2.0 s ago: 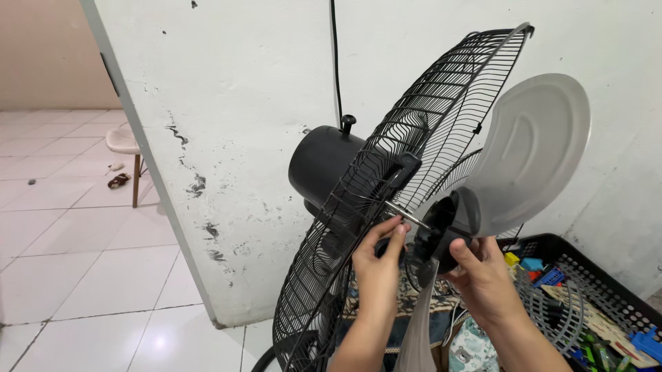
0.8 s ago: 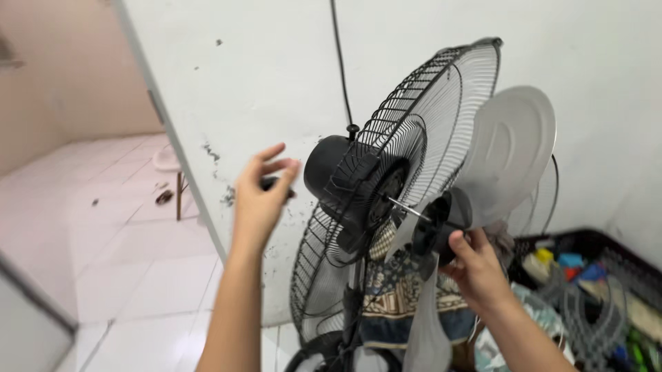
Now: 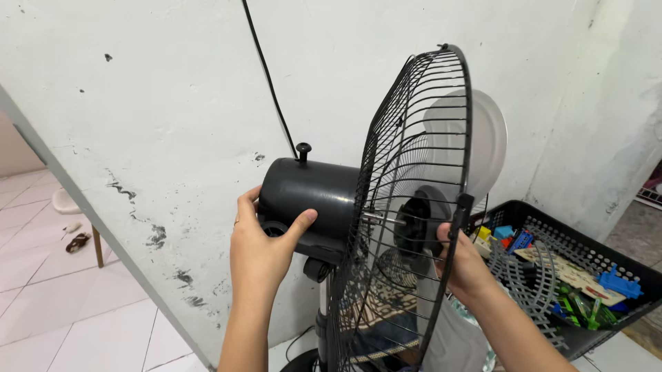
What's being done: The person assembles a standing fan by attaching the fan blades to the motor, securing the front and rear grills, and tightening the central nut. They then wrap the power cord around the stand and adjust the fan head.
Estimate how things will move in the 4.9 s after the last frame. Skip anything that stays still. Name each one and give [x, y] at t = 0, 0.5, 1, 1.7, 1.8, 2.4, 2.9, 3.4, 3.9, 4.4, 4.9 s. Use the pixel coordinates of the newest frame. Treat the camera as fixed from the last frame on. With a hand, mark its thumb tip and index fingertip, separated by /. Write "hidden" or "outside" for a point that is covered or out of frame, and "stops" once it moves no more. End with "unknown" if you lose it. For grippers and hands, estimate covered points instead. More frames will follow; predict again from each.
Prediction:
grey fan blade with black hub: [426, 222] [419, 216] [406, 216] [404, 209] [404, 207] [400, 202] [389, 207] [377, 220] [381, 226] [389, 218] [389, 218]
round black blade nut: [273, 227] [273, 228] [273, 229] [276, 234] [278, 234] [277, 235] [265, 233] [195, 269] outside [425, 295] [429, 275]
black standing fan with rear grill: [316, 203] [310, 201] [311, 200] [318, 200] [320, 199] [320, 198] [308, 198] [289, 200] stops
left hand: [315, 210]/[265, 188] [314, 210]/[264, 190] [313, 213]/[265, 191] [317, 218]/[267, 191] [318, 220]/[269, 191] [314, 222]/[270, 190] [301, 219]/[258, 190] [215, 221]/[168, 203] [429, 354]/[407, 312] [411, 294]/[402, 260] [421, 271]/[418, 249]
right hand: [444, 228]/[439, 231] [437, 221]/[431, 227] [412, 215]/[415, 215] [423, 213]/[412, 212] [429, 215]/[413, 214] [420, 207]/[414, 205] [400, 208]/[385, 199] [391, 229]/[396, 201] [381, 258]/[398, 201] [449, 281]/[434, 251] [432, 294]/[437, 273]

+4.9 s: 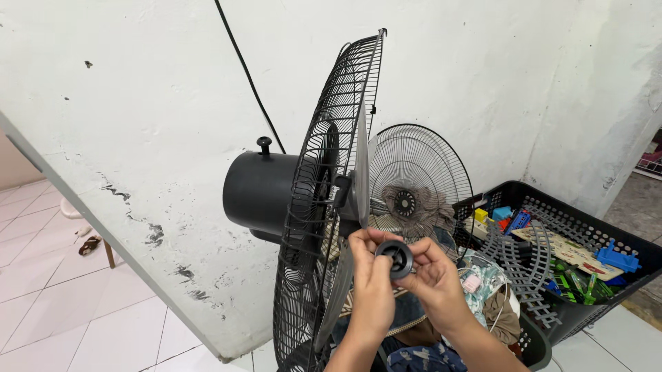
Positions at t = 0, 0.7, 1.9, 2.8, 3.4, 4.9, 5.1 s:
round black blade nut: [394, 259] [380, 210] [364, 210] stops
left hand: [383, 255]/[382, 235] [358, 234]/[325, 216] [351, 231]/[325, 209] [352, 232]/[327, 211] [352, 230]/[324, 205] [351, 230]/[328, 205] [353, 235]/[329, 207]
right hand: [399, 277]/[405, 257] [386, 228]/[391, 204] [370, 225]/[370, 204] [366, 228]/[369, 194] [369, 208]/[369, 217] [366, 229]/[370, 196] [365, 220]/[366, 204]

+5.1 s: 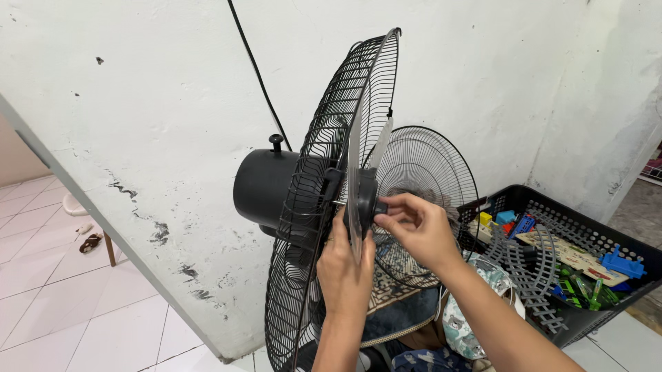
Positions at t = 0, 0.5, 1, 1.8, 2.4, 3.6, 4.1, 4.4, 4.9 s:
left hand: [368, 233]/[344, 206] [365, 235]/[342, 211] [367, 238]/[342, 210] [367, 242]/[343, 213] [402, 280]/[330, 229] [300, 160]/[260, 149] [295, 165]/[270, 154] [288, 164]/[262, 159] [294, 162]/[266, 136]
right hand: [379, 219]/[380, 203] [382, 209]/[381, 218] [385, 223]/[385, 208] [382, 213]/[381, 217] [388, 230]/[390, 204] [386, 220]/[387, 200] [389, 202]/[383, 208] [389, 208]/[392, 177] [382, 209]/[384, 194]

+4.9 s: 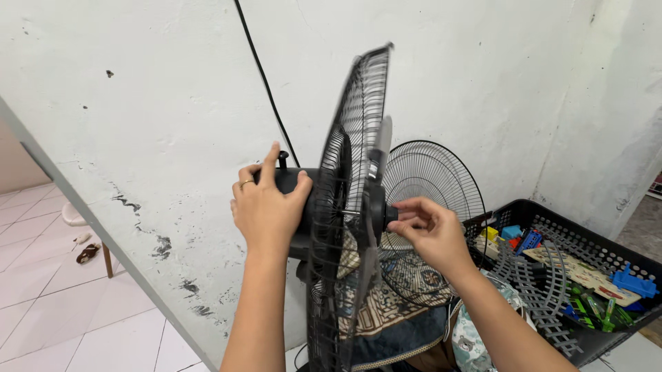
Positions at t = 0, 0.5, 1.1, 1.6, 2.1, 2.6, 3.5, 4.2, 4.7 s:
left hand: [304, 176]/[275, 149] [308, 177]/[302, 150] [307, 177]/[314, 169] [308, 177]/[314, 170] [308, 177]/[314, 171] [308, 179]/[315, 173] [306, 178]/[313, 173] [303, 178]/[311, 173] [248, 161]/[240, 136]
right hand: [392, 225]/[393, 209] [398, 221]/[395, 213] [391, 229]/[392, 211] [399, 213]/[391, 216] [399, 219]/[395, 218] [402, 228]/[397, 213] [392, 228]/[393, 202] [390, 223]/[389, 193] [387, 227]/[384, 192]

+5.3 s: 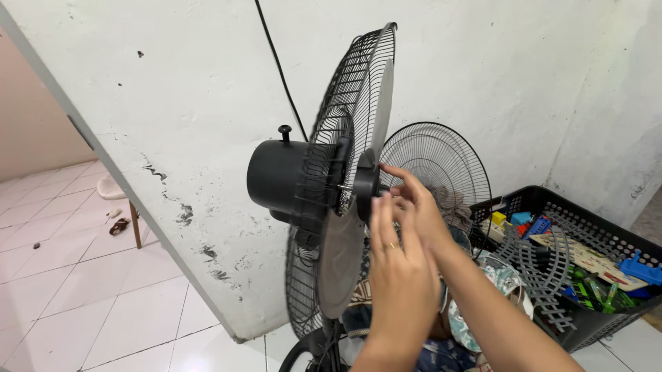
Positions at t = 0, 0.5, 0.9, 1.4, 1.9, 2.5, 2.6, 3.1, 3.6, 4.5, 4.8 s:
left hand: [421, 246]/[401, 206] [369, 199]/[342, 170] [368, 211]/[342, 188] [368, 209]/[339, 185] [366, 210]/[335, 185] [367, 211]/[341, 190] [370, 210]/[343, 188] [369, 211]/[344, 188] [367, 211]/[344, 191] [369, 210]/[348, 193] [368, 212]/[350, 195]
right hand: [384, 203]/[383, 168] [374, 205]/[383, 184] [379, 192]/[381, 193] [378, 208]/[381, 186] [380, 191]/[378, 190] [377, 204]/[379, 184] [378, 201]/[386, 181] [377, 202]/[378, 193] [377, 202]/[379, 186] [376, 209]/[381, 186] [383, 198]/[389, 177]

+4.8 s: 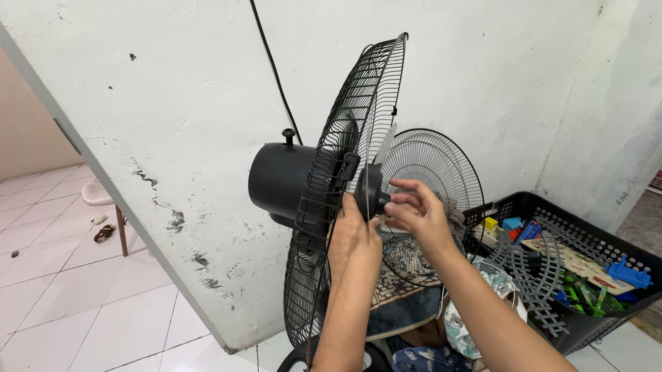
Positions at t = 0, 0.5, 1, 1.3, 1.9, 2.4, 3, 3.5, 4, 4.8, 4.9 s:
right hand: [389, 206]/[393, 185] [379, 214]/[385, 199] [383, 203]/[386, 201] [381, 215]/[384, 201] [382, 218]/[383, 206] [382, 212]/[386, 199] [382, 204]/[383, 202] [388, 196]/[384, 211] [391, 201]/[389, 195] [385, 191]/[377, 218] [385, 195]/[379, 214]

